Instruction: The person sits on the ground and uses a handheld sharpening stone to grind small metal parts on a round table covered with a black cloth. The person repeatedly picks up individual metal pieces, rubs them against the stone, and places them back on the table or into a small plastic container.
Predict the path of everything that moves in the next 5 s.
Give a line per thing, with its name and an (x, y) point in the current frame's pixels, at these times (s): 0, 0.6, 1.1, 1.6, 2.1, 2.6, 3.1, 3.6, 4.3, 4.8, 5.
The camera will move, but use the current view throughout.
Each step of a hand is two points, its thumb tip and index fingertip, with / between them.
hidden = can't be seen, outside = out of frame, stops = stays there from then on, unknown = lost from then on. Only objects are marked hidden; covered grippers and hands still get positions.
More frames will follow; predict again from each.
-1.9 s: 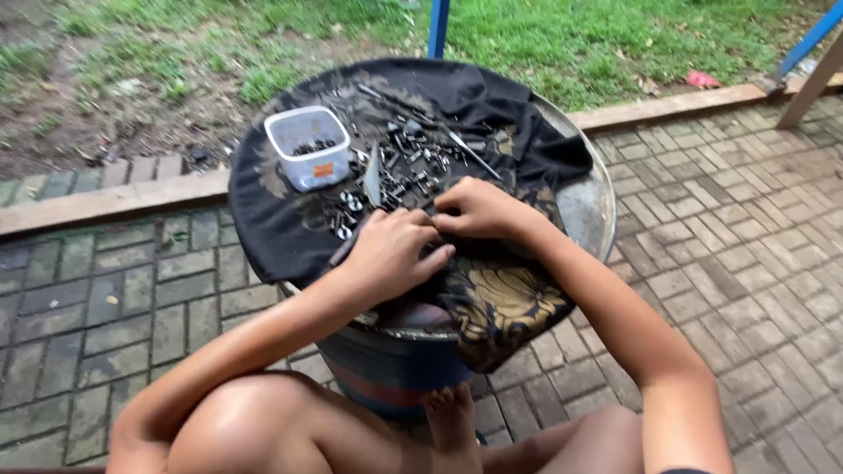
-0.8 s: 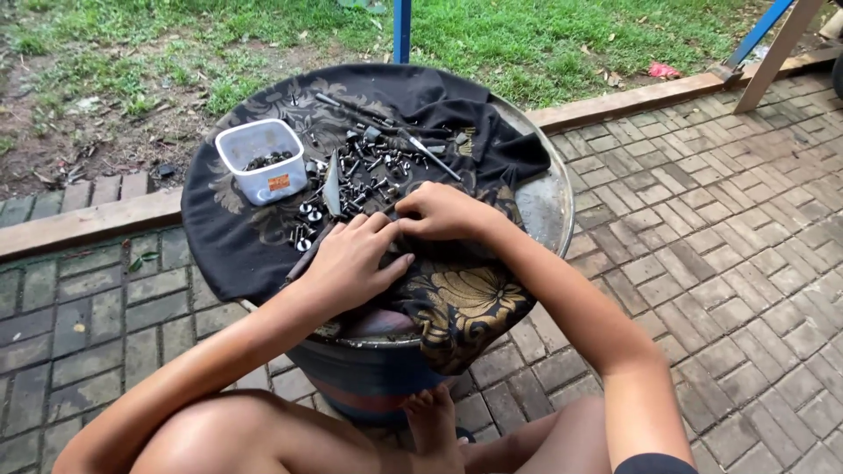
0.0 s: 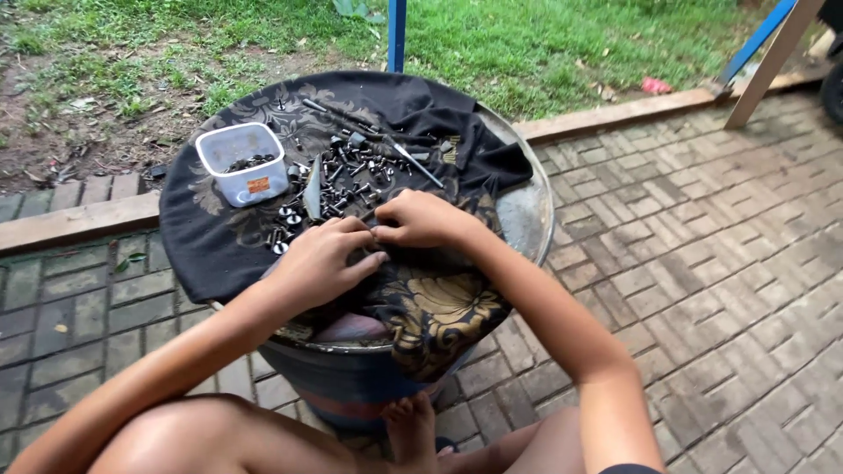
left hand: (383, 260)/(371, 253) (374, 250)/(368, 241) (370, 247)/(362, 239) (369, 245)/(363, 237) (372, 250)/(363, 240) (367, 253)/(363, 240) (369, 258)/(362, 241) (370, 253)/(360, 236) stops

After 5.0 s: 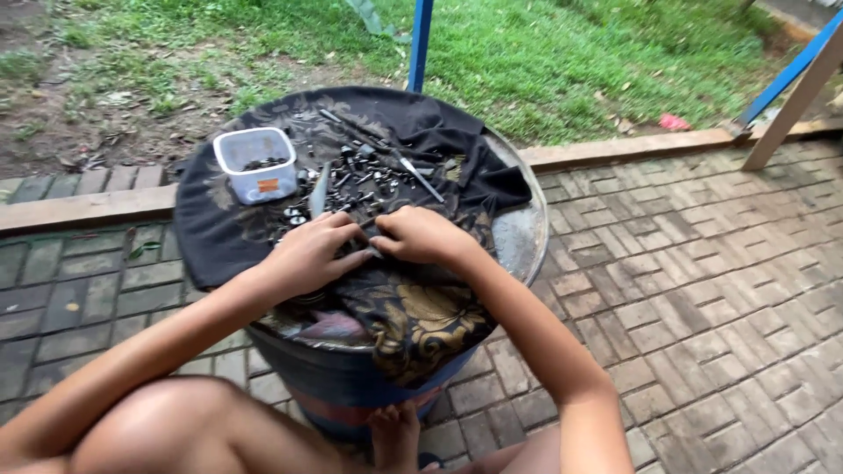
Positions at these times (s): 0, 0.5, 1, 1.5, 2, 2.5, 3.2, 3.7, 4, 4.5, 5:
left hand: (367, 257)/(363, 245) (363, 263)/(358, 245) (362, 258)/(358, 246) (359, 261)/(355, 246) (362, 254)/(358, 243) (364, 261)/(360, 246) (365, 262)/(363, 244) (361, 270)/(360, 248) (361, 271)/(360, 256) (368, 307)/(367, 258) (400, 309)/(371, 257)

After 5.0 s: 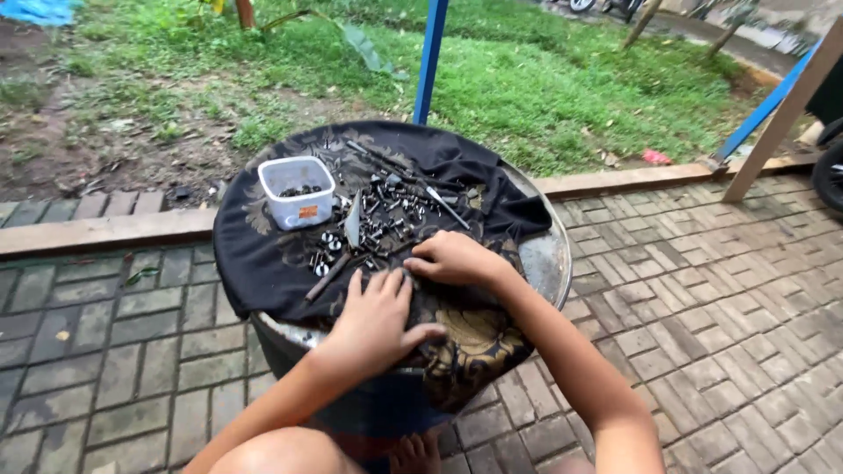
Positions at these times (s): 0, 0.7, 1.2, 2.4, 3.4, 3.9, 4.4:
left hand: (443, 332)/(409, 281) (434, 329)/(411, 280) (424, 326)/(413, 281) (416, 325)/(417, 287) (415, 328)/(415, 288) (415, 327)/(414, 287) (405, 320)/(413, 290)
right hand: (405, 265)/(422, 269) (415, 274)/(415, 261) (417, 278)/(419, 269) (418, 276)/(418, 266) (415, 275)/(415, 264) stops

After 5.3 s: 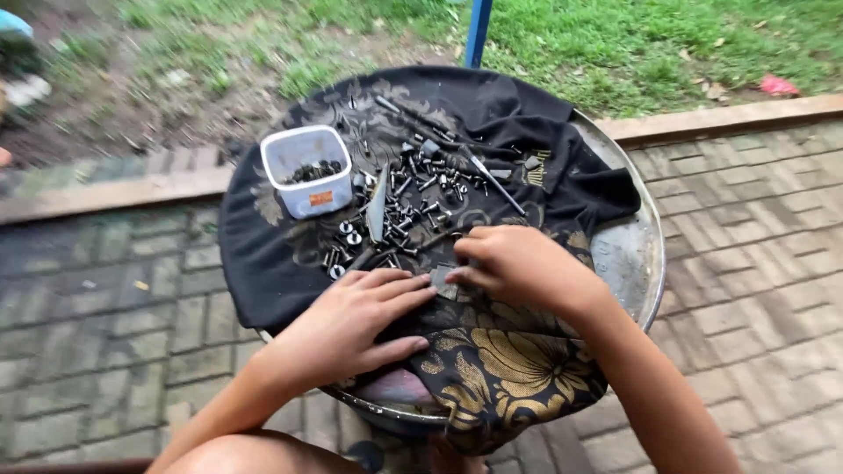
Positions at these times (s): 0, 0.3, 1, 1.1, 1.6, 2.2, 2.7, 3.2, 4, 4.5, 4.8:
small dark metal part: (460, 280) (455, 279) hidden hidden hidden hidden hidden hidden (440, 294) (442, 298) (448, 287)
left hand: (424, 349)/(434, 297) (419, 353)/(425, 297) (414, 335)/(430, 315) (418, 340)/(431, 314) (410, 347)/(427, 325) (403, 343)/(427, 325) (407, 346)/(432, 318) (406, 348)/(425, 322) (407, 348)/(417, 328) stops
right hand: (460, 272)/(460, 262) (455, 260)/(477, 261) (442, 276)/(471, 266) (439, 283)/(470, 274) (451, 274)/(460, 272) (455, 277)/(474, 270) (455, 278)/(476, 269) (460, 283)/(457, 269) (446, 289)/(451, 283) (445, 293)/(447, 278) (437, 267)/(462, 268)

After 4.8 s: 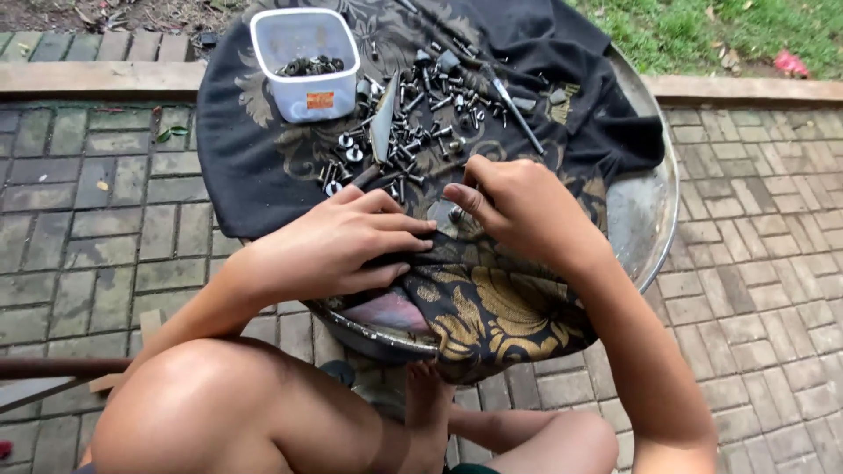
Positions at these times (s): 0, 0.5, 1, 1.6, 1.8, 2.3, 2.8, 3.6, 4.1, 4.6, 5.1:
left hand: (407, 271)/(418, 254) (407, 272)/(418, 254) (407, 271)/(416, 256) (404, 271)/(417, 255) (405, 275)/(415, 257) (400, 273)/(430, 250) (407, 270)/(435, 245) (417, 269)/(422, 250) stops
right hand: (448, 190)/(472, 196) (453, 190)/(484, 196) (444, 223)/(464, 211) (445, 216)/(466, 208) (442, 221)/(460, 214) (452, 209)/(477, 209) (444, 211)/(472, 216) (450, 203)/(479, 203) (449, 203)/(478, 205) (443, 205)/(468, 216) (438, 212)/(464, 215)

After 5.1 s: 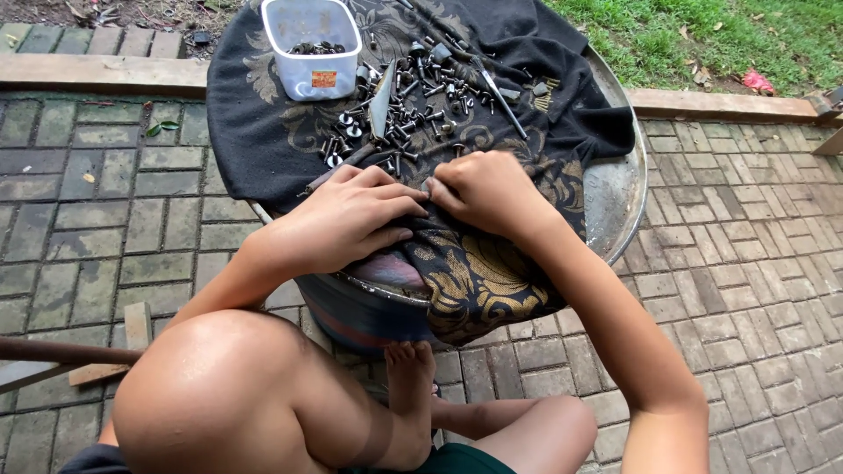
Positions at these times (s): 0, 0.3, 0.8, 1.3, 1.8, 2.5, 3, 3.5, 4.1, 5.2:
right hand: (428, 184)/(451, 190) (433, 179)/(455, 188) (435, 177)/(466, 190) (439, 171)/(462, 179) (440, 176)/(465, 178) (440, 182)/(461, 185) (430, 192)/(447, 196) (432, 183)/(454, 190) (433, 177)/(456, 187) (447, 171)/(465, 176)

